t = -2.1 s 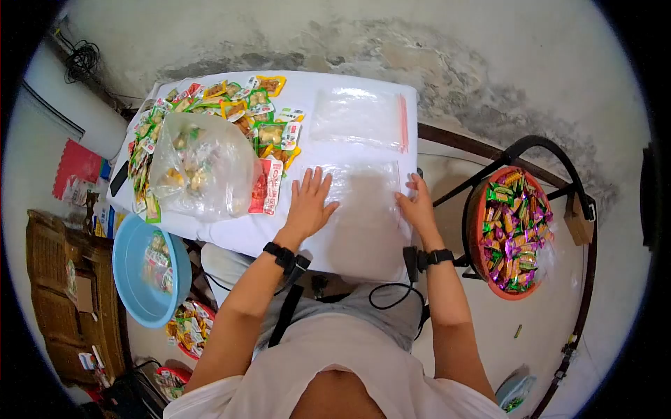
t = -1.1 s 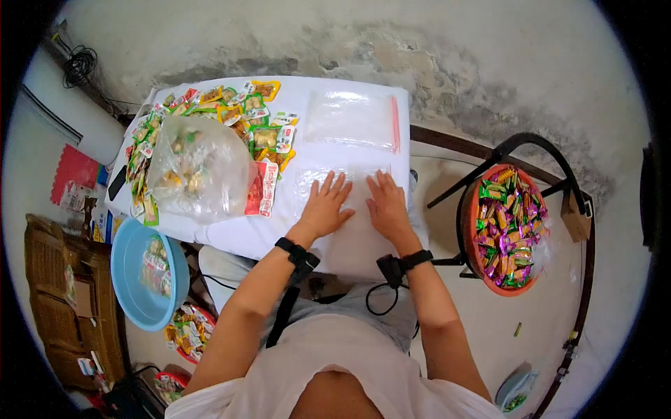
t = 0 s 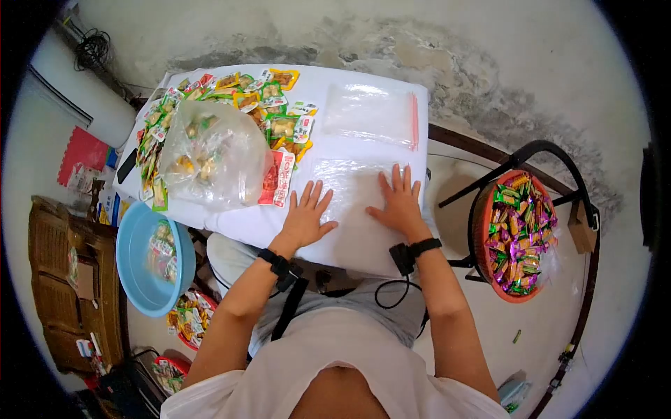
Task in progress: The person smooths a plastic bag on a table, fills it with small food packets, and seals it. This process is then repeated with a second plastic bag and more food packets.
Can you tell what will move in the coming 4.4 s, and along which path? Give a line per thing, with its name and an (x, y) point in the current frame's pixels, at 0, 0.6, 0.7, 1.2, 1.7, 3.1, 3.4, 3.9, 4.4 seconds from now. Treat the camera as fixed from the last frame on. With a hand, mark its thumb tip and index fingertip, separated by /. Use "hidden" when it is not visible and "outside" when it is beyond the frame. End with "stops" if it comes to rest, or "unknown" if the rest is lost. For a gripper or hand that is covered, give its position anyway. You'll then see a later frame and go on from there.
left hand: (333, 221)/(328, 187) (319, 226)/(321, 213) (314, 221)/(316, 213) (301, 162)/(305, 163) (315, 164)/(316, 163) (340, 216)/(337, 185) (344, 229)/(342, 197) (348, 191)/(350, 167) (348, 223)/(348, 192)
right hand: (369, 207)/(383, 171) (392, 223)/(392, 218) (395, 224)/(396, 219) (431, 178)/(429, 173) (406, 175)/(410, 167) (373, 211)/(385, 178) (357, 234)/(363, 201) (357, 199)/(358, 174) (358, 208)/(368, 175)

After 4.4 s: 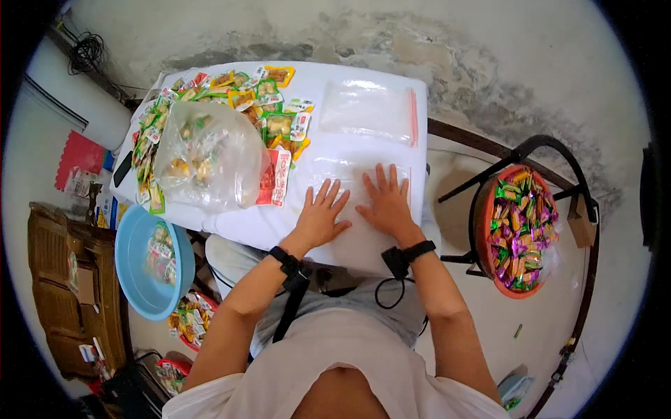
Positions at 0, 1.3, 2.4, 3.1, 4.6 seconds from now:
clear flat plastic bag: (359, 190) (363, 190) (373, 102) (371, 108) (369, 106)
left hand: (348, 221)/(347, 190) (320, 170)/(320, 167) (332, 82)/(330, 82) (377, 108)/(376, 89) (369, 127)/(363, 104)
right hand: (358, 206)/(367, 173) (399, 184)/(417, 170) (409, 111)/(414, 98) (403, 114)/(408, 104) (369, 131)/(377, 108)

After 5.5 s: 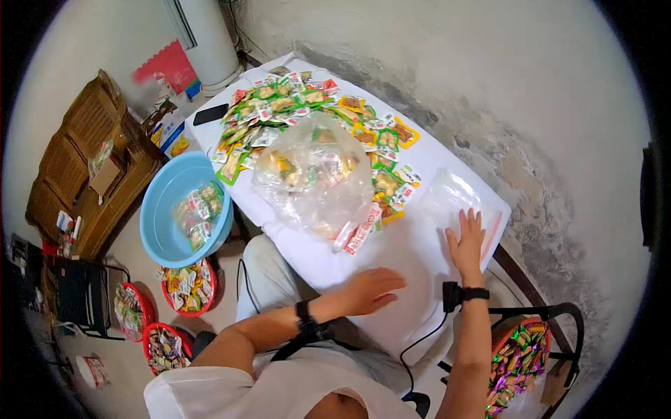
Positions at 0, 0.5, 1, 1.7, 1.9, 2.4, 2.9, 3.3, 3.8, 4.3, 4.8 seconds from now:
clear flat plastic bag: hidden hidden hidden (335, 226) (359, 248) (416, 290) (417, 300) (413, 294) (413, 294) (420, 289) (423, 292)
left hand: (392, 299)/(404, 282) (311, 163)/(310, 159) (317, 155)/(316, 154) (311, 227)/(319, 201) (339, 245)/(353, 221) (390, 279)/(392, 254) (392, 274)/(392, 270) (389, 254)/(396, 253) (392, 246)/(394, 247) (397, 240)/(400, 246) (388, 279)/(386, 267)
right hand: (448, 230)/(464, 209) (329, 240)/(338, 208) (332, 234)/(327, 213) (362, 210)/(368, 186) (383, 245)/(391, 224) (449, 299)/(443, 298) (452, 308)/(447, 303) (462, 297)/(451, 292) (466, 280)/(458, 283) (468, 283)/(461, 287) (471, 292)/(464, 293)

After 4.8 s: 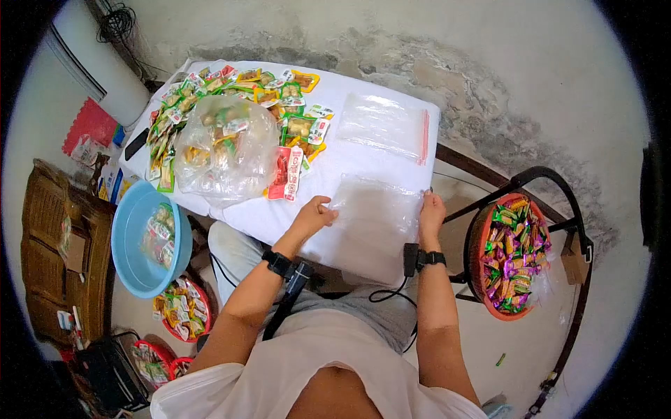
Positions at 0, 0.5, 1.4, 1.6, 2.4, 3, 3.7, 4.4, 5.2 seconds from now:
clear flat plastic bag: (377, 207) (359, 205) (339, 201) (337, 199) (362, 207) (365, 206) (364, 207) (369, 199) (367, 193)
left hand: (335, 208)/(331, 199) (328, 215)/(323, 198) (306, 214)/(308, 207) (301, 211)/(304, 203) (312, 207)/(313, 209) (313, 208)/(310, 210) (317, 205)/(316, 210) (337, 177)/(333, 153) (357, 188)/(361, 166)
right hand: (427, 190)/(421, 195) (342, 167)/(345, 163) (348, 158)/(348, 161) (343, 155)/(344, 158) (385, 245)/(399, 237) (403, 236)/(407, 236) (403, 237)/(405, 235) (407, 199)/(407, 191) (403, 200)/(404, 186)

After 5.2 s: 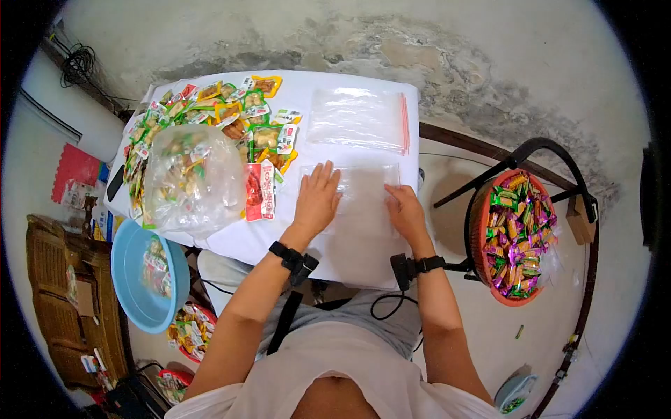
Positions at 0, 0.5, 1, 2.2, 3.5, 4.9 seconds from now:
left hand: (337, 193)/(337, 170) (346, 201)/(345, 175) (347, 196)/(342, 168) (357, 206)/(356, 176) (360, 216)/(362, 189) (322, 227)/(319, 196)
right hand: (389, 199)/(388, 183) (388, 171)/(383, 162) (388, 177)/(388, 155) (375, 204)/(375, 184) (374, 199)/(373, 178) (347, 243)/(350, 212)

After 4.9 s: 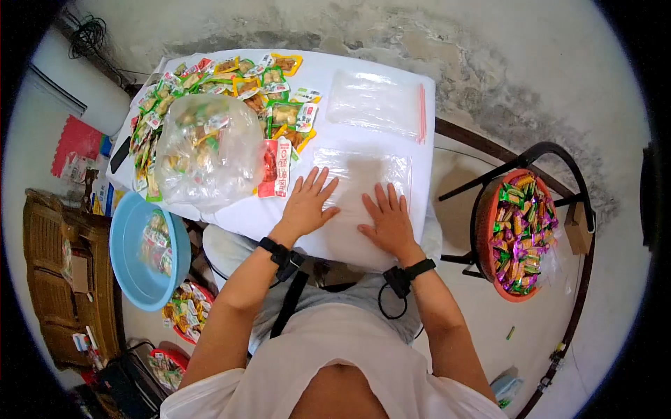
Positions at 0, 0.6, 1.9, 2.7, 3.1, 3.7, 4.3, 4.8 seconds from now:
clear flat plastic bag: (361, 183) (361, 184) (358, 182) (361, 180) (359, 187) (396, 161) (408, 84) (380, 99)
left hand: (336, 207)/(335, 177) (347, 186)/(345, 157) (347, 186)/(342, 157) (345, 205)/(340, 172) (326, 191)/(318, 176) (349, 161)/(367, 146) (360, 71)/(368, 53) (341, 89)/(346, 78)
right hand: (360, 226)/(365, 194) (366, 198)/(373, 168) (356, 177)/(351, 155) (371, 206)/(382, 174) (399, 187)/(407, 179) (417, 174)/(433, 157) (444, 100)/(452, 93) (414, 105)/(417, 95)

